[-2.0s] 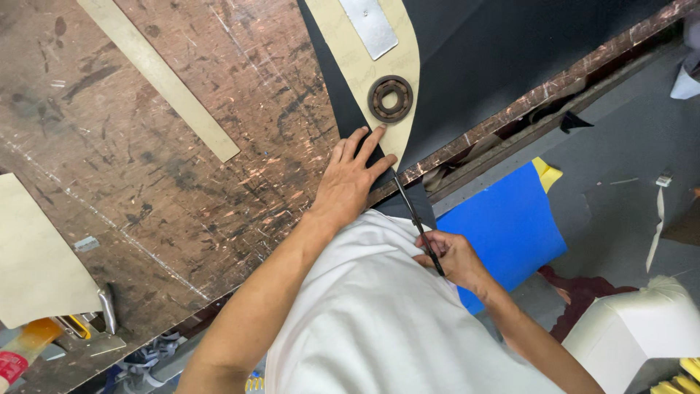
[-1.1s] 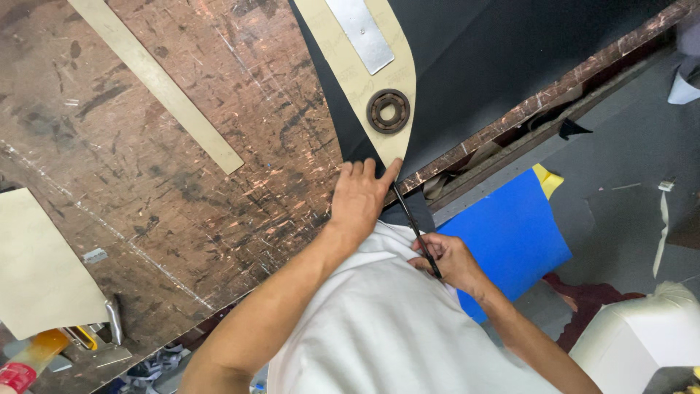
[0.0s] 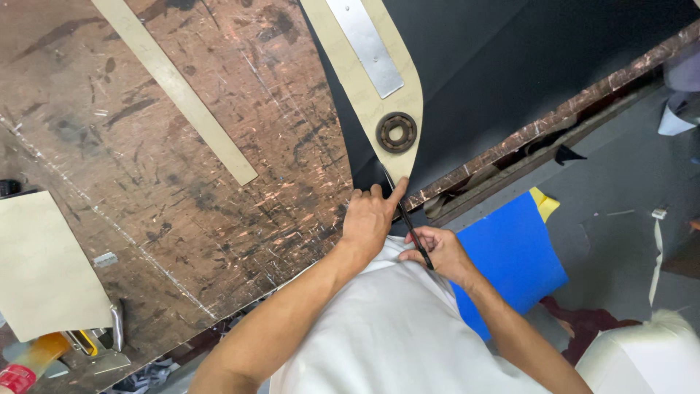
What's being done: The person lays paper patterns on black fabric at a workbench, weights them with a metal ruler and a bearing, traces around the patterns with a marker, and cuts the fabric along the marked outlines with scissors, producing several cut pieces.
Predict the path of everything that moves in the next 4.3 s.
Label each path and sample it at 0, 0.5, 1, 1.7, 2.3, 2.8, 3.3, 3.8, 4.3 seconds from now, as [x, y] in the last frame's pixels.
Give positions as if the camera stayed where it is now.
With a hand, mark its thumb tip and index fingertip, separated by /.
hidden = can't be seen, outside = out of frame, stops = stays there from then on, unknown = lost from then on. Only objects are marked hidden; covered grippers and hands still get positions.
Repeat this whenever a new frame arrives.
scissors with red and black handles: [410, 227] [405, 210] [401, 197] [390, 171] [379, 153] [372, 137] [363, 120] [349, 96] [337, 72]
left hand: [379, 213]/[404, 176] [371, 213]/[378, 202] [385, 214]/[378, 203] [374, 214]/[377, 202] [368, 217]/[377, 203] [370, 218]/[378, 205] stops
right hand: [398, 257]/[406, 244] [398, 245]/[404, 233] [393, 234]/[400, 222] [384, 211]/[392, 201] [375, 193]/[383, 186] [365, 178]/[374, 173] [355, 161]/[365, 159] [341, 136]/[352, 137] [330, 114]/[342, 115]

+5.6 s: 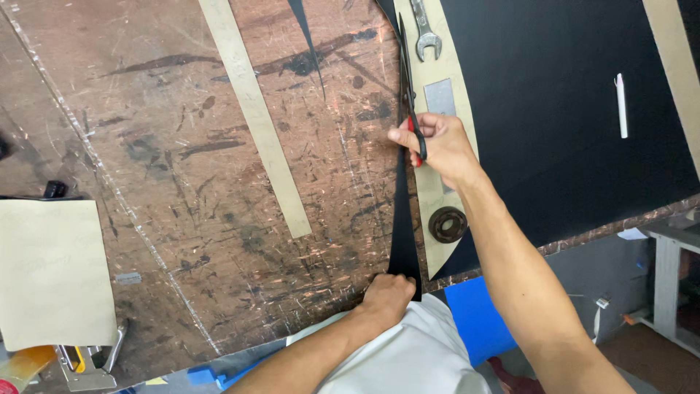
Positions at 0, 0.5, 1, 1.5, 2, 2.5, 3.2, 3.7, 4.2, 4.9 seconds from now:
scissors with red and black handles: [410, 96] [407, 71] [404, 69] [404, 68] [403, 49] [400, 28] [397, 6] outside outside [468, 260]
left hand: [398, 298]/[405, 291] [398, 298]/[402, 299] [368, 257]/[368, 256] outside outside outside outside outside outside [448, 61]/[453, 10]
right hand: [392, 137]/[401, 137] [387, 111]/[396, 113] [386, 110]/[396, 110] [385, 110]/[395, 112] [383, 92]/[392, 97] [381, 72]/[389, 77] [379, 49]/[388, 55] [374, 26]/[382, 35] [370, 1]/[382, 17] [448, 295]/[455, 286]

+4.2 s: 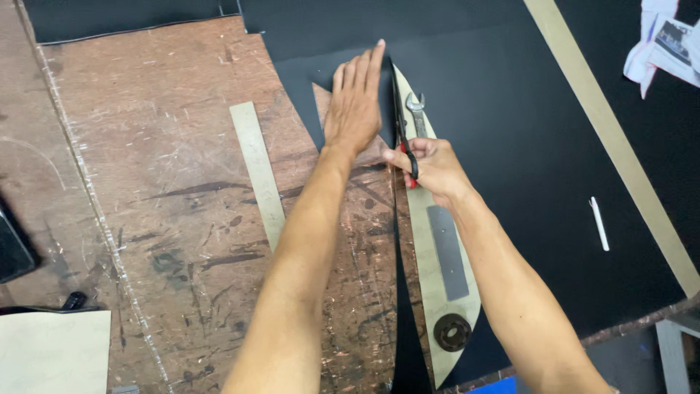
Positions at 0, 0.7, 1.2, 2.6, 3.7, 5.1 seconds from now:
scissors with red and black handles: [401, 125] [474, 370] outside outside outside outside
left hand: [365, 91]/[381, 22] [448, 194]/[451, 157] [442, 187]/[436, 164] [439, 384]/[462, 345] [436, 385]/[459, 342] [435, 387]/[458, 340]
right hand: [382, 152]/[392, 160] outside outside outside outside outside

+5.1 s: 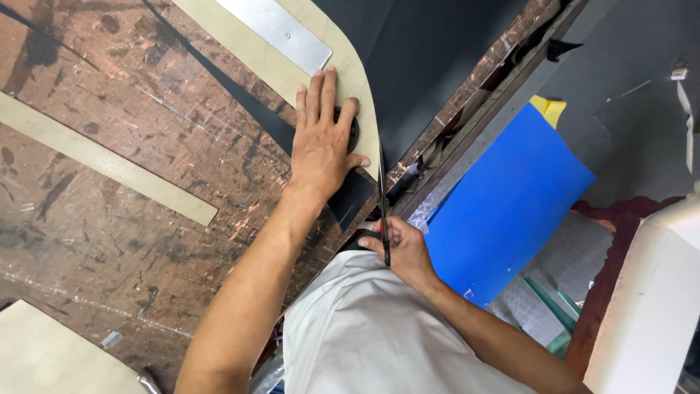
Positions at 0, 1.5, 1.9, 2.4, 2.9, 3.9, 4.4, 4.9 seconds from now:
scissors with red and black handles: [384, 206] [388, 175] [391, 161] [394, 146] [395, 128] [396, 81] [389, 61] [379, 40]
left hand: [366, 168]/[353, 103] [368, 163]/[354, 100] [369, 162]/[354, 88] [370, 161]/[353, 73] [369, 162]/[350, 66] [357, 148]/[349, 94] outside outside
right hand: [362, 243]/[375, 235] [373, 216]/[381, 206] [376, 206]/[385, 196] [381, 190]/[392, 181] [383, 175]/[396, 166] [397, 133]/[411, 119] [399, 114]/[411, 97] [390, 95]/[403, 77]

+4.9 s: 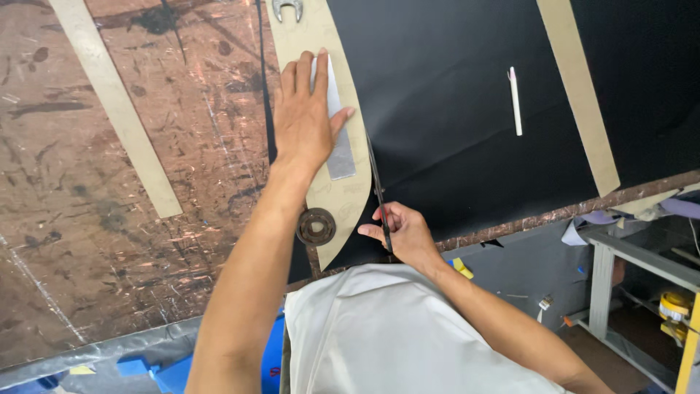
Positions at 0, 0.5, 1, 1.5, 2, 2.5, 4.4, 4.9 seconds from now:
scissors with red and black handles: [380, 193] [376, 172] [373, 149] [368, 124] [369, 125] [364, 106] outside outside
left hand: [348, 114]/[318, 53] [341, 109]/[318, 69] [331, 112]/[318, 87] [330, 111]/[317, 86] outside outside outside outside
right hand: [362, 231]/[378, 225] [360, 212]/[374, 206] [357, 190]/[370, 183] [352, 167]/[365, 160] [352, 164]/[366, 157] [347, 145]/[363, 140] [317, 36]/[331, 34] [308, 9]/[325, 8]

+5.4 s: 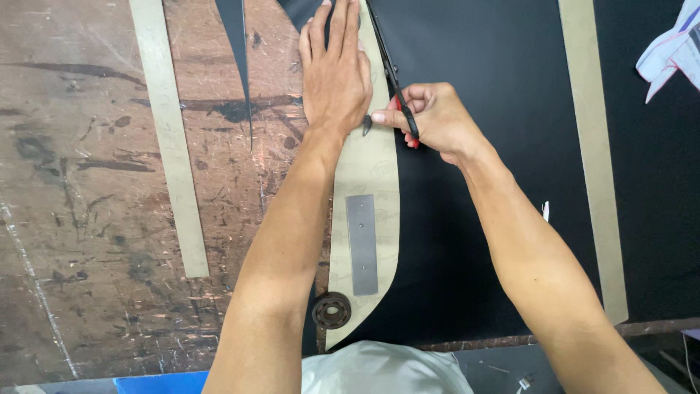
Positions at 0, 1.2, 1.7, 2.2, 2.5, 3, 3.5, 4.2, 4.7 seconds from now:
scissors with red and black handles: [392, 72] [414, 84] [464, 166] [464, 166] [464, 166] [472, 172] [484, 184] [480, 177] [606, 210]
short flat metal ruler: [362, 245] [362, 245] [362, 245] [265, 277] [257, 333] stops
dark round bearing: [331, 311] [331, 311] [331, 311] [329, 315] [327, 309] [309, 299] [290, 289] stops
left hand: [362, 42]/outside [367, 37]/outside [281, 149]/[262, 94] [333, 357]/[337, 333] [321, 339]/[325, 313] [345, 306]/[343, 284] [400, 296]/[385, 280] [375, 285]/[371, 281] [373, 286]/[370, 285]
right hand: [375, 117]/[390, 116] [398, 141]/[430, 112] [403, 260]/[417, 228] [297, 285]/[299, 249] [364, 233]/[370, 210] [484, 205]/[519, 177] [503, 208]/[531, 175] [483, 191]/[500, 182] [593, 220]/[619, 222]

